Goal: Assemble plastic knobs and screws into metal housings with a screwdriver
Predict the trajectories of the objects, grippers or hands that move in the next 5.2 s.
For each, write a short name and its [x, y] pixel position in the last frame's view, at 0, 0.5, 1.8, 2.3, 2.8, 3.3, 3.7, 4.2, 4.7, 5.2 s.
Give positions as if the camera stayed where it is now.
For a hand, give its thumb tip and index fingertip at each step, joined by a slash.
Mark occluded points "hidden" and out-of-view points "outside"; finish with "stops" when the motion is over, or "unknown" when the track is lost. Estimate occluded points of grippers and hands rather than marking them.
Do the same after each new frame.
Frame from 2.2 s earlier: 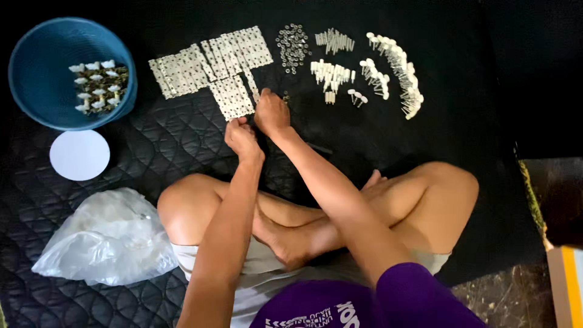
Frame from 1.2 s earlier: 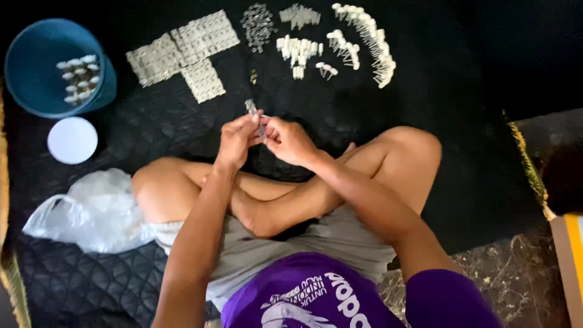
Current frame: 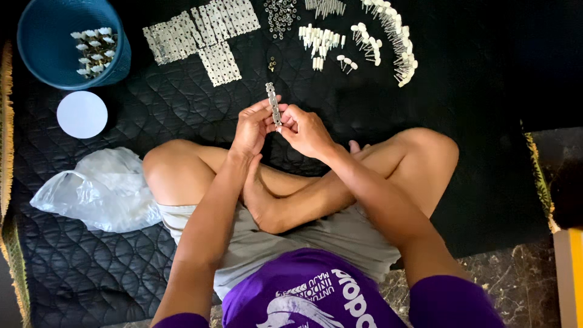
perforated metal housing plate: [274, 105] [266, 107] [252, 104] [251, 103] [257, 103] [282, 99] [284, 99] [284, 98] [279, 103] [275, 104]
white plastic knob with metal shaft: [401, 83] [401, 83] hidden [399, 75] [392, 68] [293, 93] [292, 96] [291, 99] [286, 105] [283, 109]
left hand: [271, 108]/[278, 97] [265, 106]/[271, 96] [249, 103]/[255, 93] [249, 103]/[256, 93] [255, 103]/[261, 90] [280, 106]/[291, 105] [281, 106]/[290, 107] [281, 105]/[289, 108] [273, 102]/[285, 116] [270, 102]/[276, 116]
right hand: [280, 130]/[282, 122] [296, 127]/[296, 118] [403, 80]/[406, 79] [402, 81]/[406, 80] [396, 69]/[395, 70] [300, 93]/[291, 86] [298, 96]/[291, 91] [295, 99]/[289, 97] [290, 104]/[284, 105] [285, 112]/[285, 107]

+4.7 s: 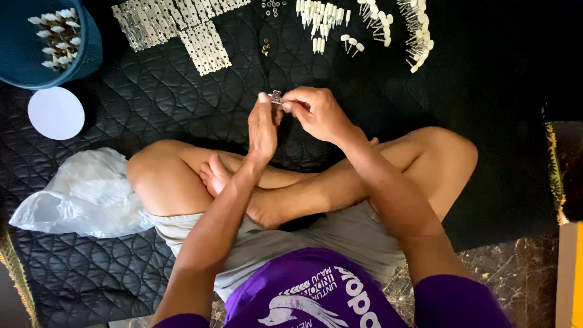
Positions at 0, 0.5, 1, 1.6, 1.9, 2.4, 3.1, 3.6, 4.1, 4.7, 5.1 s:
left hand: [268, 100]/[282, 114] [264, 98]/[272, 113] [261, 99]/[269, 111] [260, 99]/[270, 112] [258, 97]/[268, 111] [268, 95]/[280, 109] [267, 99]/[275, 112] [266, 102]/[274, 112] [265, 101]/[272, 111] [267, 100]/[277, 113] [270, 96]/[281, 111]
right hand: [287, 103]/[281, 105] [283, 111]/[282, 105] [280, 109]/[281, 102] [280, 103]/[285, 113] [278, 107]/[280, 104] [283, 103]/[282, 94] [280, 109]/[280, 102] [280, 111]/[282, 106] [279, 109]/[284, 107] [282, 102]/[285, 109] [323, 45]/[318, 50]

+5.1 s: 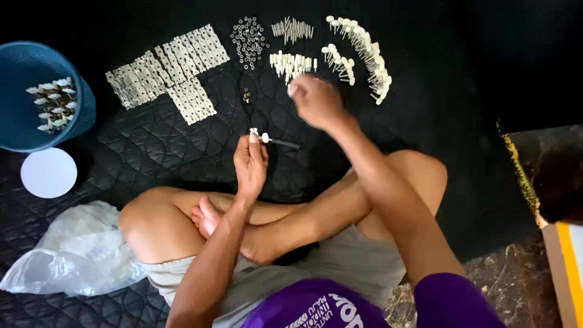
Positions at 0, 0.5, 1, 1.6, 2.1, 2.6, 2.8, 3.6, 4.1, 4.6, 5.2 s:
small metal post: hidden hidden [314, 34] [275, 122] [270, 131] [267, 131] [267, 130] hidden hidden hidden hidden
small round metal gear: hidden hidden hidden hidden hidden hidden hidden hidden [250, 69] [253, 114] [254, 139]
left hand: [253, 137]/[264, 149] [264, 135]/[269, 137] [262, 135]/[265, 133] [261, 138]/[265, 134] [263, 143]/[260, 133] [261, 142]/[263, 132] [259, 142]/[260, 133] [255, 141]/[253, 131] [251, 137]/[249, 126] [253, 138]/[252, 127] [261, 143]/[261, 131]
right hand: [295, 90]/[292, 94] [313, 35]/[314, 17] [312, 35]/[316, 33] [282, 122]/[276, 118] [267, 136]/[263, 132] [264, 133]/[261, 127] [265, 129]/[262, 125] [257, 84]/[256, 79] [252, 70]/[256, 75] [256, 115]/[250, 110] [264, 136]/[255, 138]

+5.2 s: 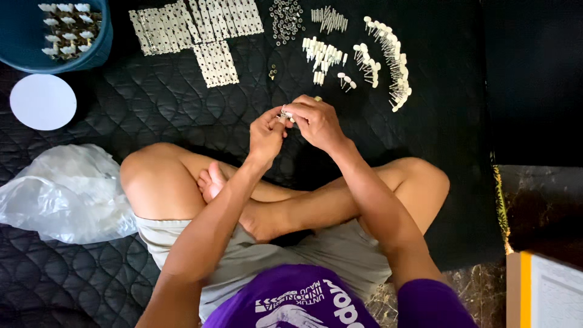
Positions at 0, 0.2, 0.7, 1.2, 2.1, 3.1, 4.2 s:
left hand: [283, 121]/[285, 108] [282, 122]/[286, 110] [282, 121]/[285, 110] [282, 120]/[284, 109] [278, 117]/[279, 107] [276, 118]/[276, 107] [273, 118]/[271, 106]
right hand: [293, 112]/[285, 112] [293, 112]/[284, 114] [293, 113]/[283, 110] [293, 109]/[285, 105] [306, 126]/[307, 119] [311, 115]/[306, 110] [310, 117]/[304, 114]

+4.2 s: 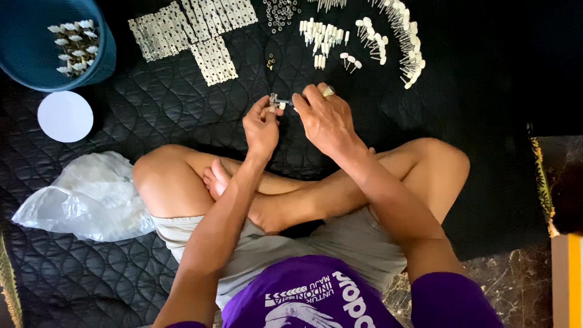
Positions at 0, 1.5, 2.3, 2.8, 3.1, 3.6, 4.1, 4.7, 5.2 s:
white plastic knob with metal shaft: [281, 107] [271, 102] stops
left hand: [270, 109]/[269, 97] [261, 108]/[254, 91] [263, 108]/[258, 91] [265, 106]/[267, 91] [267, 108]/[267, 91] [263, 109]/[261, 90] stops
right hand: [302, 104]/[296, 102] [296, 113]/[286, 110] [294, 112]/[298, 108] [295, 112]/[299, 111] [295, 111]/[299, 108] [296, 113]/[297, 104] [300, 110]/[291, 106] stops

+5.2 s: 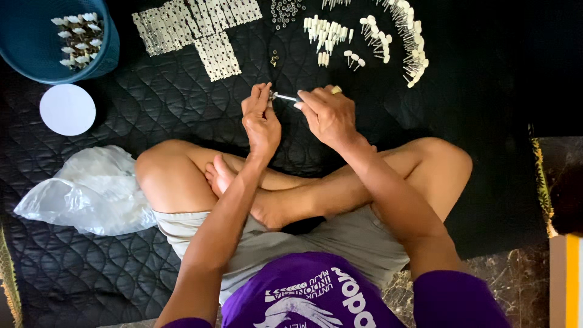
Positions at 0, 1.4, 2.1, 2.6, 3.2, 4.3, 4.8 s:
left hand: [266, 104]/[264, 83] [267, 104]/[268, 84] [267, 105]/[267, 82] [268, 103]/[251, 78] [267, 103]/[253, 79] stops
right hand: [300, 102]/[296, 98] [299, 107]/[298, 102] [301, 109]/[302, 101] [300, 102]/[300, 101] [302, 107]/[305, 103] [304, 104]/[309, 106] [302, 113]/[306, 99]

